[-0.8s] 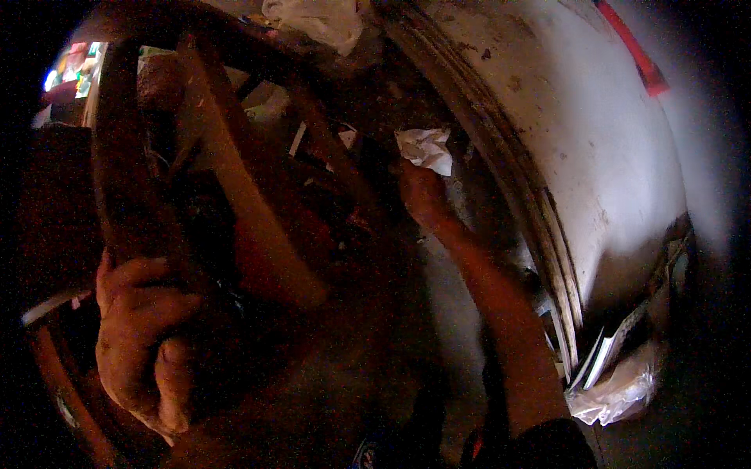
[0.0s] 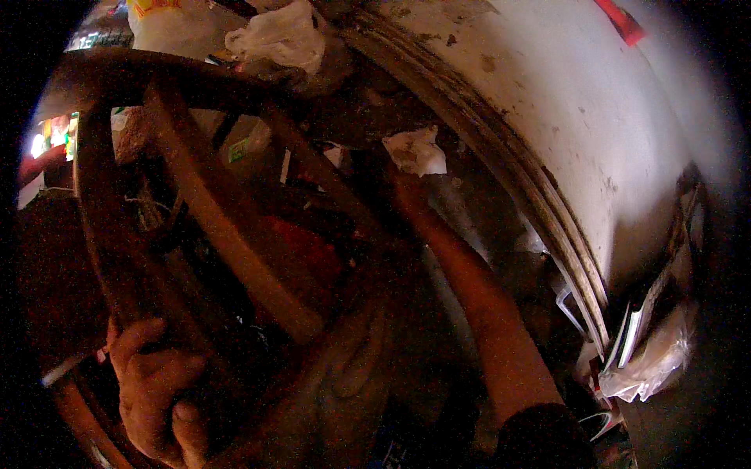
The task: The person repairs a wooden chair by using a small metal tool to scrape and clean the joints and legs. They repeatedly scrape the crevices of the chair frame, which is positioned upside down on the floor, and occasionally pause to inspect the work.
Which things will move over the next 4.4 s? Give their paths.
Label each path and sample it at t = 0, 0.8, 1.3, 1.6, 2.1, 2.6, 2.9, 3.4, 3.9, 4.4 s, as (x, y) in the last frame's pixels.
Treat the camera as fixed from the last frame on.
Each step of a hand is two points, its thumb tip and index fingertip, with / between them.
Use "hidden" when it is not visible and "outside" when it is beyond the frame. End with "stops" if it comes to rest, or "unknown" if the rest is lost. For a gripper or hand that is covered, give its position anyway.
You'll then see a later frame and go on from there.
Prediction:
thin metal blade tool: hidden hidden hidden (440, 152) (437, 164) hidden hidden hidden (496, 331) outside
crumpled white paper: (415, 152) (428, 148) (423, 152) (421, 155) (418, 169) (416, 172) (416, 172) (416, 172) (416, 172) hidden
left hand: (197, 403)/(191, 363) (204, 396)/(190, 350) (206, 404)/(202, 374) (195, 396)/(194, 363) (191, 395)/(190, 359) (192, 389)/(188, 352) (187, 384)/(183, 347) (183, 368)/(179, 325) (251, 306)/(219, 245) outside/(571, 455)
right hand: (386, 186)/(386, 165) (392, 174)/(397, 156) (423, 189)/(422, 172) (463, 178)/(461, 158) (463, 181)/(464, 167) (466, 182)/(469, 168) (464, 185)/(467, 170) (480, 204)/(484, 186) (485, 344)/(489, 336) outside

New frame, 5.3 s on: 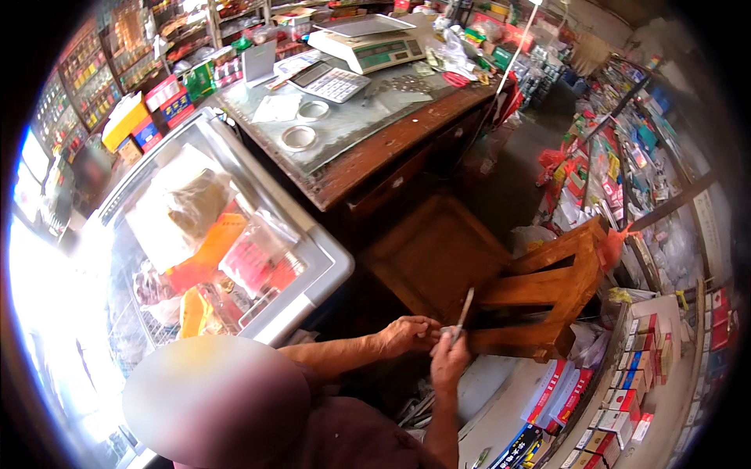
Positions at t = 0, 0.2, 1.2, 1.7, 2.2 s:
thin metal blade tool: (464, 313) (518, 318) (467, 354) (424, 375) (423, 420)
left hand: (427, 325)/(438, 326) (419, 308)/(431, 301) (373, 235)/(390, 208) (405, 340)/(411, 338) (571, 364)/(574, 363)
right hand: (446, 332)/(444, 330) (492, 331)/(489, 328) (453, 373)/(450, 373) (415, 394)/(418, 395) (407, 430)/(408, 433)

